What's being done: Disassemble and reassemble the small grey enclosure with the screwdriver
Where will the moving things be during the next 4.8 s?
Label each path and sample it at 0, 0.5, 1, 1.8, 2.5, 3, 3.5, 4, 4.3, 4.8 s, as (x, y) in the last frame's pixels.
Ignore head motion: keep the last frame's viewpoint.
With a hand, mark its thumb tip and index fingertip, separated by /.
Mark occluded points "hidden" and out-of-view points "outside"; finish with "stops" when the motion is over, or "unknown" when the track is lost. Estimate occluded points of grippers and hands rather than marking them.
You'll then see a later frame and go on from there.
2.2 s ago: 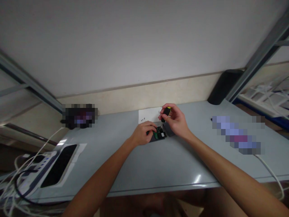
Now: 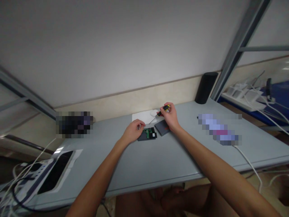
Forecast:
black and yellow screwdriver: (160, 113) (155, 115) (157, 114) (165, 112) (150, 118) (148, 120) stops
left hand: (142, 127)/(145, 127) (143, 128)/(145, 127) (143, 126)/(144, 128) (148, 120)/(149, 120) (140, 127)/(141, 132) (140, 127)/(142, 130) stops
right hand: (160, 108)/(165, 106) (154, 111)/(159, 108) (156, 110)/(162, 107) (165, 106)/(172, 107) (147, 117)/(152, 113) (146, 120)/(149, 115) (146, 120)/(149, 116) (146, 121)/(148, 117) (145, 122)/(147, 118) (146, 121)/(149, 116)

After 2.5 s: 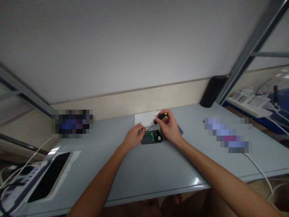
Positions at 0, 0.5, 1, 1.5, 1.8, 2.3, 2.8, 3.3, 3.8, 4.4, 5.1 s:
right hand: (155, 120)/(160, 115) (153, 122)/(157, 117) stops

